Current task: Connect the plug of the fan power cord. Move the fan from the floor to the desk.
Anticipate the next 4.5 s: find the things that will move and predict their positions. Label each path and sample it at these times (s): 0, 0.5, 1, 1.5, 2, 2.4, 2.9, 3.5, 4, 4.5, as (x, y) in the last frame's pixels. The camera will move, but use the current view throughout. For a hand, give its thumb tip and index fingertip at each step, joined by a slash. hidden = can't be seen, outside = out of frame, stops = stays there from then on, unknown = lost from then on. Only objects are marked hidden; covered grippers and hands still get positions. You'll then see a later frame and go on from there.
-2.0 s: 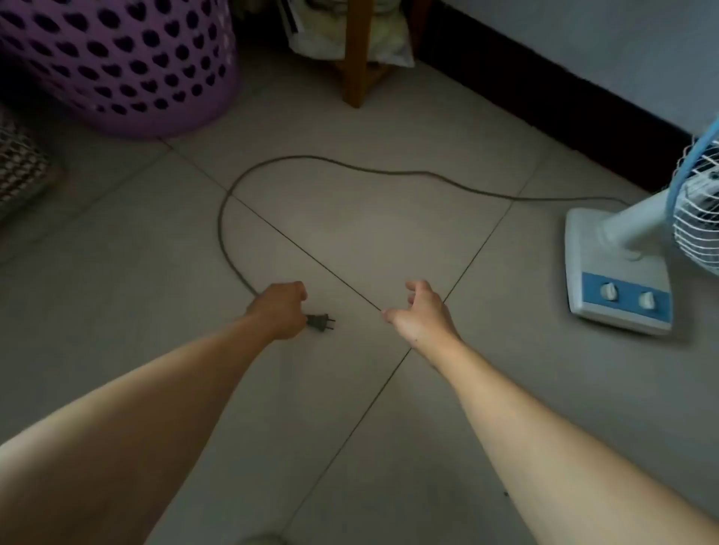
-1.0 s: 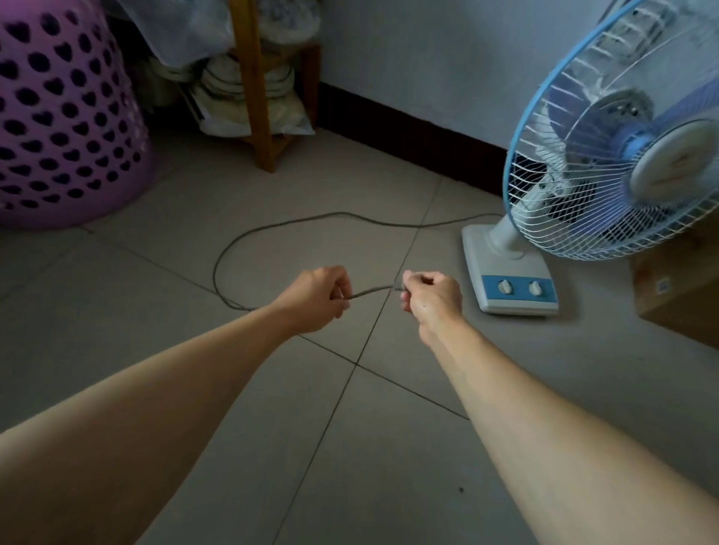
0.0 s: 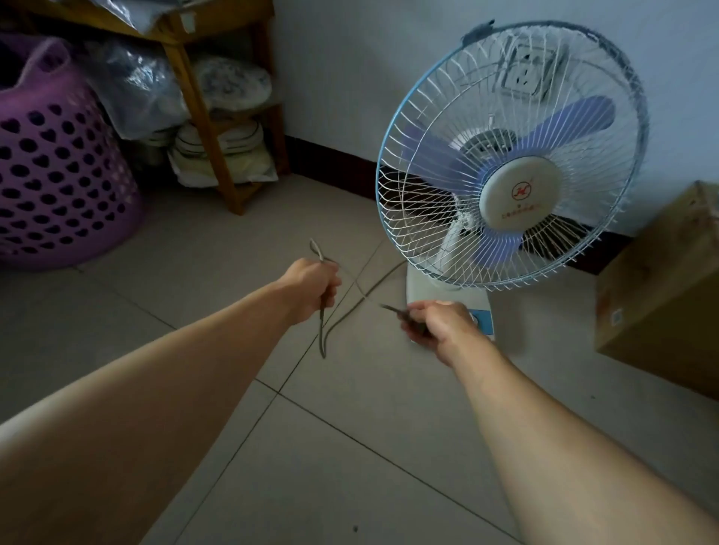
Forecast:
white and blue table fan: (489, 185) (489, 185) (489, 185) (489, 185) (489, 185) (469, 220) (460, 227) (457, 231) (449, 235) (455, 220)
grey power cord with plug: (365, 294) (386, 290) (318, 264) (341, 274) (351, 301) (370, 306) (362, 298) (359, 292) (350, 305) (351, 297)
left hand: (333, 278)/(344, 272) (374, 269)/(381, 291) (324, 217)/(318, 221) (324, 241)/(332, 242) (353, 255)/(356, 245) (416, 295)/(408, 281) (416, 291)/(400, 272) (426, 289)/(397, 294) (416, 299)/(393, 305) (413, 292)/(391, 302)
right hand: (413, 320)/(408, 308) (408, 290)/(400, 286) (312, 328)/(306, 314) (381, 311)/(381, 314) (431, 334)/(456, 314) (461, 313)/(499, 306) (448, 302)/(479, 324) (449, 295)/(476, 320) (446, 310)/(474, 324) (443, 306)/(467, 320)

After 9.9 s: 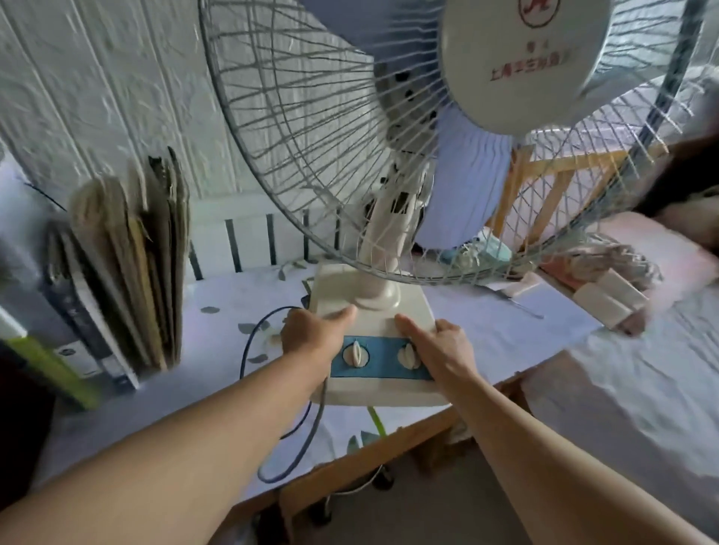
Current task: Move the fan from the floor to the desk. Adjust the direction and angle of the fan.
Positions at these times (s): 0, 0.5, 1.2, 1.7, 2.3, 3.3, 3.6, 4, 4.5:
white and blue table fan: (410, 174) (415, 225) (415, 226) (413, 227) (419, 233) (432, 216) stops
grey power cord with plug: (303, 416) (311, 362) (320, 355) (329, 352) (338, 354) (260, 330) (221, 299) (212, 303) (220, 327)
left hand: (352, 300)/(312, 324) (375, 321)/(341, 339) (383, 320)/(350, 339) (388, 322)/(353, 339) (398, 326)/(361, 340) (291, 329)/(282, 334) (262, 312)/(257, 324) (276, 341)/(261, 315) (365, 322)/(359, 287)
right hand: (397, 315)/(415, 337) (413, 330)/(427, 348) (418, 325)/(440, 347) (423, 321)/(447, 337) (428, 319)/(450, 332) (399, 355)/(423, 323) (365, 354)/(396, 326) (353, 369)/(395, 339) (376, 368)/(406, 337)

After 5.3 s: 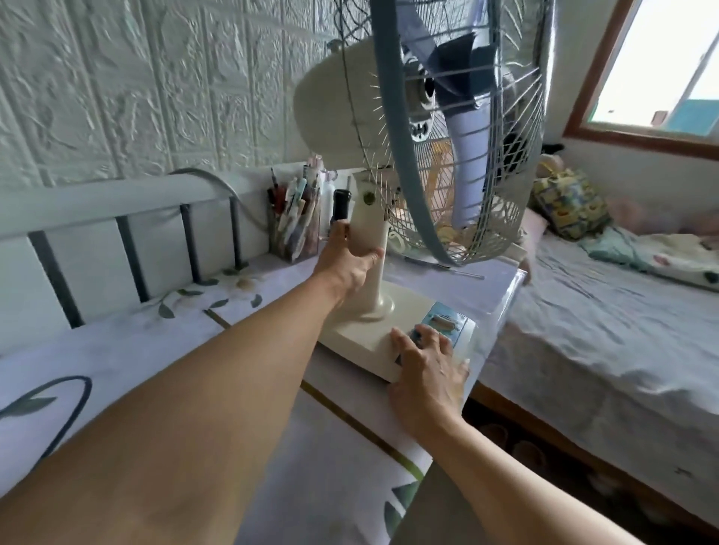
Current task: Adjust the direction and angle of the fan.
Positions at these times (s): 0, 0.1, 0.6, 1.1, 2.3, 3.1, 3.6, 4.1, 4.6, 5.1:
white and blue table fan: (404, 157) (403, 163) (411, 148) (409, 157) (396, 174) (398, 155) (409, 117) (409, 131) stops
left hand: (381, 247)/(355, 233) (386, 247)/(357, 233) (399, 255)/(356, 240) (402, 237)/(388, 225) (424, 269)/(393, 244) (410, 260)/(366, 234) (395, 206)/(369, 198) (405, 208)/(399, 217) (404, 206)/(401, 211) (403, 209)/(388, 209)
right hand: (403, 376)/(395, 321) (415, 374)/(401, 321) (450, 335)/(413, 301) (426, 334)/(392, 303) (418, 362)/(401, 336) (433, 315)/(452, 240) (464, 160)/(533, 129) (435, 121)/(539, 80) (436, 114)/(534, 87) (437, 111)/(536, 87)

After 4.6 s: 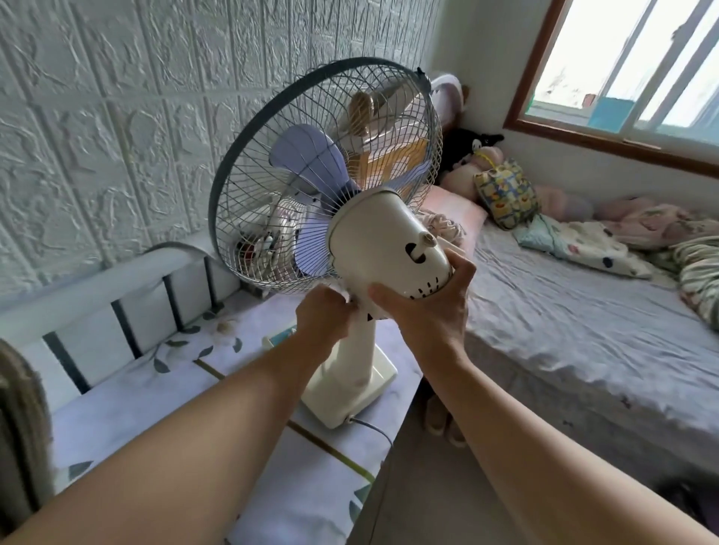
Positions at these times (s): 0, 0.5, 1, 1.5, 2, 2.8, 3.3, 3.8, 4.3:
white and blue table fan: (359, 242) (359, 241) (357, 241) (355, 241) (341, 242) (336, 243) stops
left hand: (354, 304)/(352, 311) (353, 305)/(342, 301) (347, 305)/(343, 308) (343, 299)/(344, 296) (345, 307)/(345, 301) (347, 303)/(347, 302) (351, 304)/(351, 303) (346, 316)/(342, 310) (355, 310)/(341, 308)
right hand: (369, 287)/(433, 252) (370, 285)/(434, 253) (368, 285)/(433, 252) (366, 281)/(431, 249) (359, 262)/(420, 233) (351, 255)/(409, 224) stops

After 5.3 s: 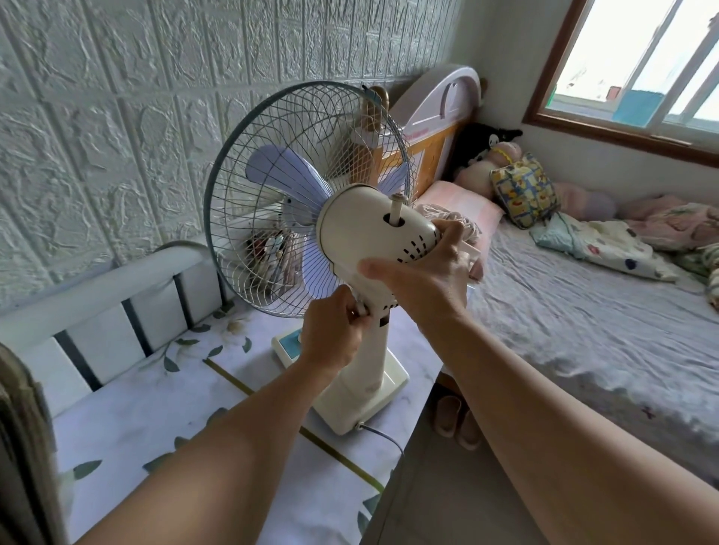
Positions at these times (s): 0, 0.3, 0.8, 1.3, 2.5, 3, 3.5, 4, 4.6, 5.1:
white and blue table fan: (346, 247) (345, 248) (343, 246) (347, 253) (340, 255) (322, 252) (318, 256) (323, 244) (346, 244) (351, 241)
left hand: (370, 315)/(356, 314) (371, 314)/(355, 309) (356, 336)/(332, 302) (365, 344)/(335, 312) (384, 331)/(352, 322) (338, 357)/(319, 331) (331, 348)/(294, 347) (328, 355)/(293, 329) (318, 336)/(285, 322) (321, 321)/(297, 310)
right hand: (362, 260)/(424, 230) (364, 260)/(425, 231) (357, 262)/(423, 217) (377, 317)/(454, 258) (398, 376)/(383, 347) (348, 409)/(356, 377) (345, 335)/(355, 314) (359, 340)/(365, 332) (377, 355)/(383, 359) (373, 372)/(382, 375)

